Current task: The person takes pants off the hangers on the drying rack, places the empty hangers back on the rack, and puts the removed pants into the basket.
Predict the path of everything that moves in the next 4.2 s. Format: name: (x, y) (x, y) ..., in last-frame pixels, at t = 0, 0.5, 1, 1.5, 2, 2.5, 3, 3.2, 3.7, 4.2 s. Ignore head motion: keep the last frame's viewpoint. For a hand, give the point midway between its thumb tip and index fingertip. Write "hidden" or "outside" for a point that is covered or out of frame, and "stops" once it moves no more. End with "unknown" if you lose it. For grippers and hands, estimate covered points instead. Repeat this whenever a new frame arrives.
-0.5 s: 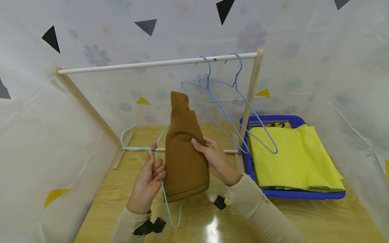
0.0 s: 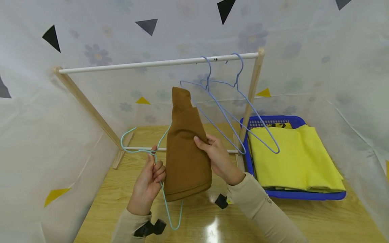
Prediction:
brown folded pants: (187, 148) (188, 145) (189, 143) (189, 141) (190, 139) (190, 139) (190, 141) (190, 142) (198, 142) hidden
left hand: (153, 150) (154, 152) (155, 152) (154, 155) (155, 154) (155, 155) (158, 157) stops
right hand: (193, 137) (196, 134) (197, 132) (199, 130) (200, 129) (201, 128) (203, 127) (204, 127) (213, 127) unknown

